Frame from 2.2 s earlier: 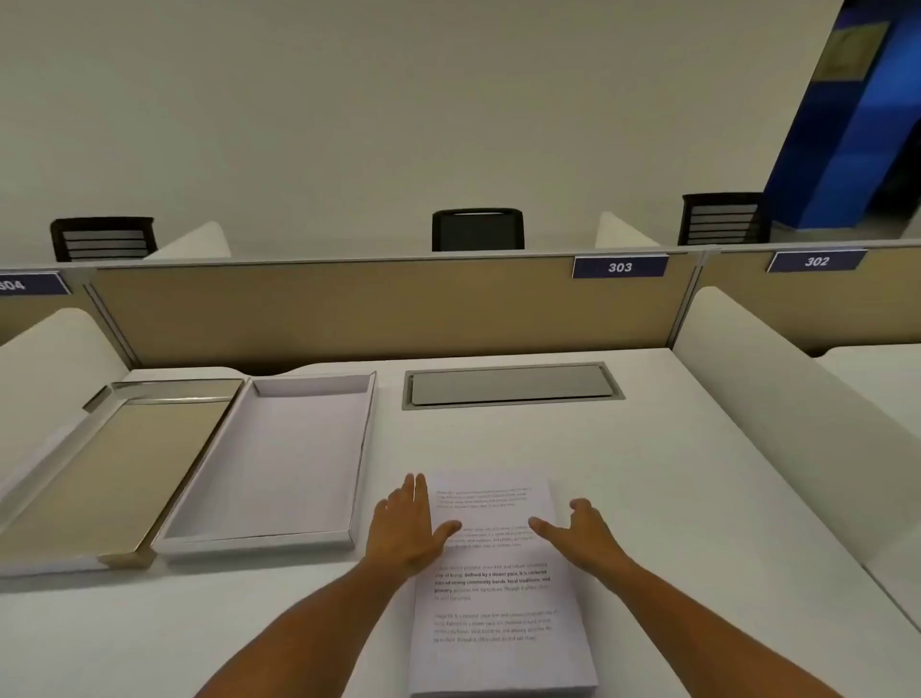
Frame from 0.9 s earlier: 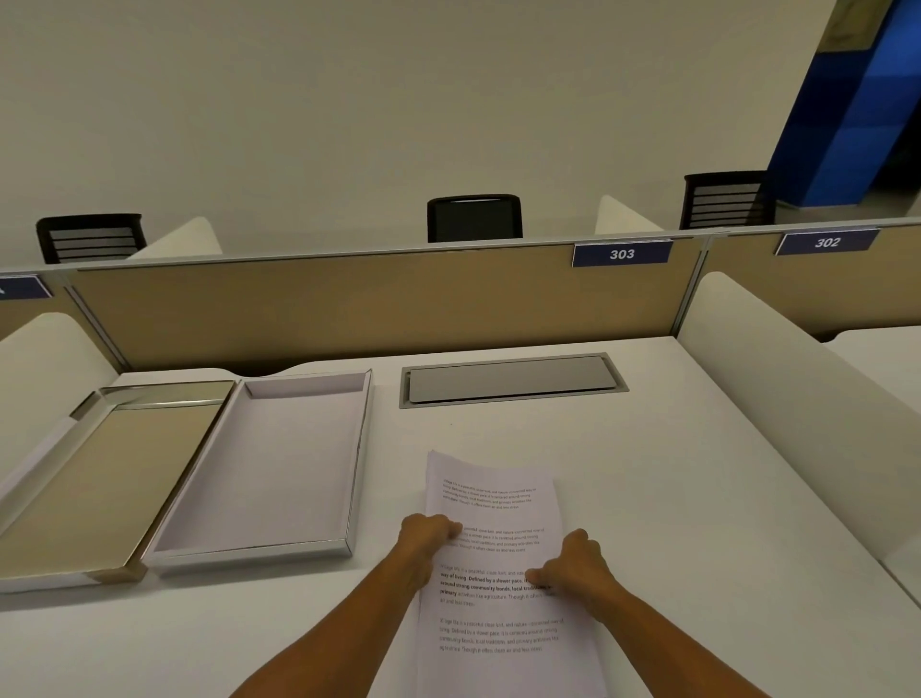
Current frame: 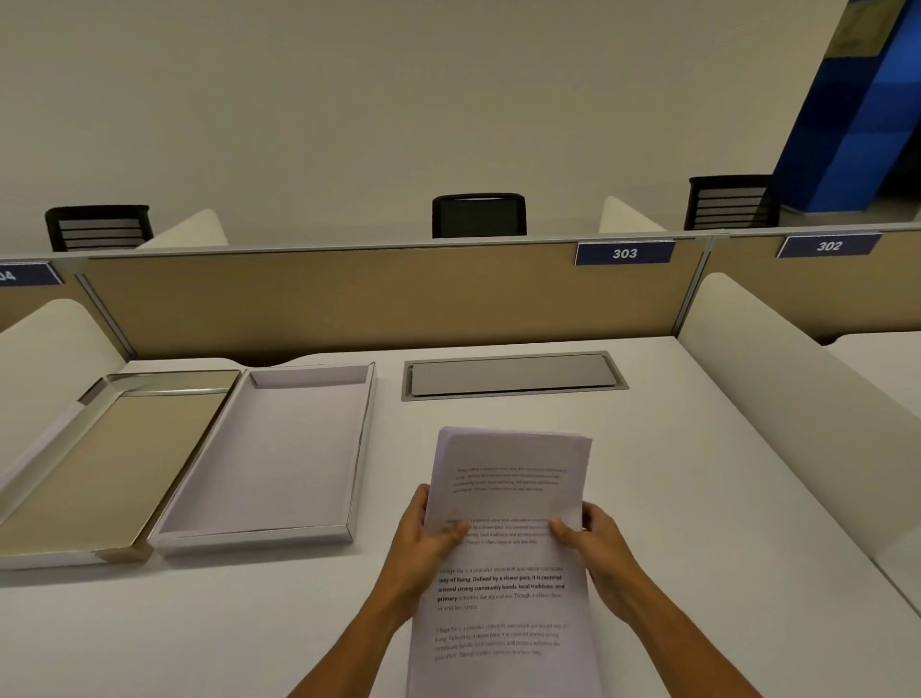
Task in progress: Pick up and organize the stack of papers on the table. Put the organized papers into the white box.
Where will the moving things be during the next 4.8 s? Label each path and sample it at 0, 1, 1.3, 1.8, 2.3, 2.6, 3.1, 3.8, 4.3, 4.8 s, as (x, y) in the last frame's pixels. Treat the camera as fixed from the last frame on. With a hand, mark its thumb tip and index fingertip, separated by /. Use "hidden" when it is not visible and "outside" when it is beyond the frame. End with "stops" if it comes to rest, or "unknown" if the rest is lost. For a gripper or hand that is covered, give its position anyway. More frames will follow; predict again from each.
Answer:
stack of printed papers: (505, 564) (500, 520) (499, 518) (497, 522) (491, 528) (489, 523) (432, 540) (271, 434) (280, 436) (280, 443)
left hand: (470, 523)/(454, 492) (447, 526)/(436, 484) (441, 523)/(429, 483) (437, 526)/(424, 490) (430, 530)/(416, 492) (427, 533)/(417, 500) (372, 529)/(366, 520) (232, 433)/(228, 432) (245, 436)/(242, 437) (243, 424)/(241, 439)
right hand: (545, 519)/(556, 507) (560, 518)/(561, 494) (560, 521)/(560, 495) (558, 535)/(555, 511) (555, 540)/(549, 514) (554, 540)/(545, 520) (487, 521)/(481, 519) (326, 421)/(325, 426) (326, 426)/(331, 429) (320, 439)/(351, 430)

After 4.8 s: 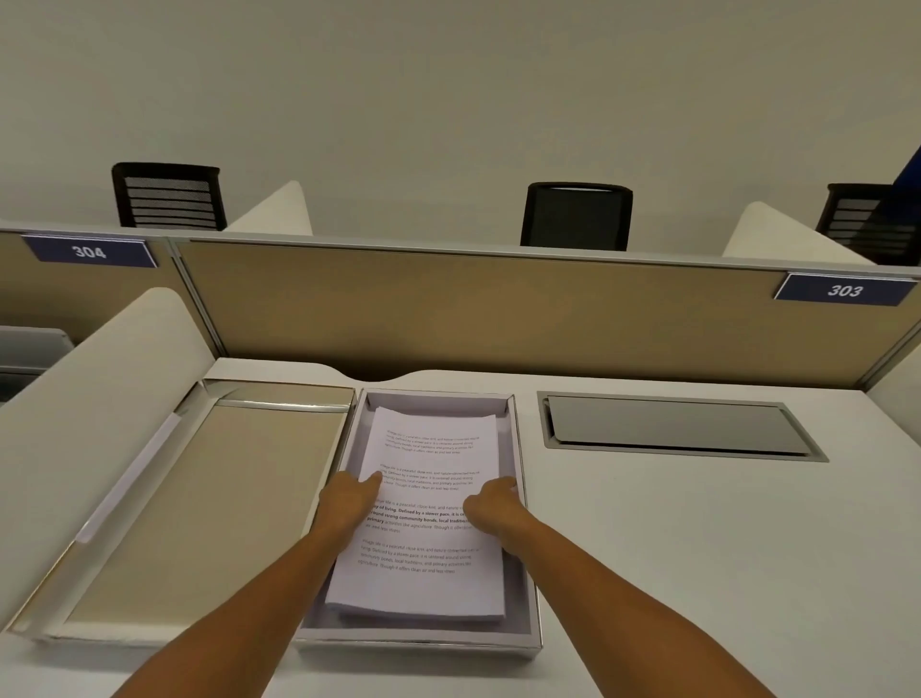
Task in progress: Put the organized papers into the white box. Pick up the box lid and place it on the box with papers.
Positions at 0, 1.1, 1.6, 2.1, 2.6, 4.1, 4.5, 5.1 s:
stack of printed papers: (424, 504) (427, 507) (394, 526) (425, 516) stops
gold and white box lid: (204, 507) (204, 507) (204, 507) (204, 507) (204, 507) (204, 507) (218, 517) (228, 468)
left hand: (381, 475)/(372, 490) (384, 490)/(366, 486) (286, 535)/(279, 528) (390, 570)/(366, 579) (420, 539)/(406, 560) (190, 614)/(165, 660) (194, 628)/(156, 621) (243, 598)/(163, 580)
right hand: (474, 504)/(499, 488) (453, 509)/(508, 472) (396, 527)/(432, 465) (420, 453)/(429, 426) (410, 427)/(429, 412) (393, 450)/(396, 421) (408, 471)/(411, 439) (365, 473)/(370, 443)

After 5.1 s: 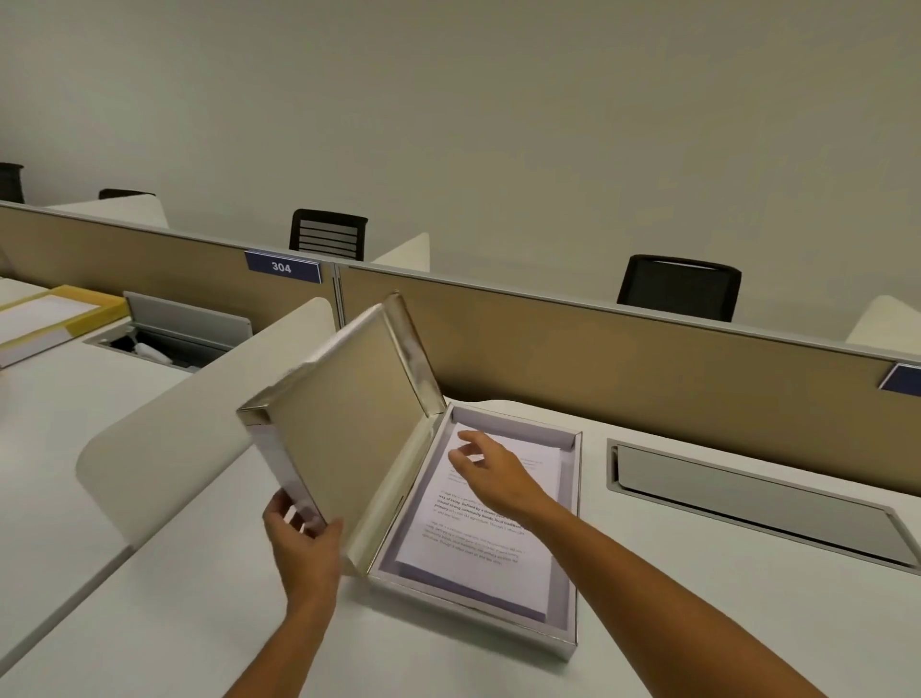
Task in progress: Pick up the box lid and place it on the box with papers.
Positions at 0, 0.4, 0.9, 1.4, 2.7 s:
gold and white box lid: (348, 429) (436, 441) (490, 477) (503, 503) (502, 490)
left hand: (343, 522)/(296, 490) (399, 536)/(371, 497) (410, 518)/(394, 490) (412, 530)/(398, 518) (477, 491)/(453, 460)
right hand: (450, 446)/(456, 429) (468, 408)/(452, 417) (532, 465)/(541, 476) (568, 543)/(568, 555) (524, 503)/(551, 478)

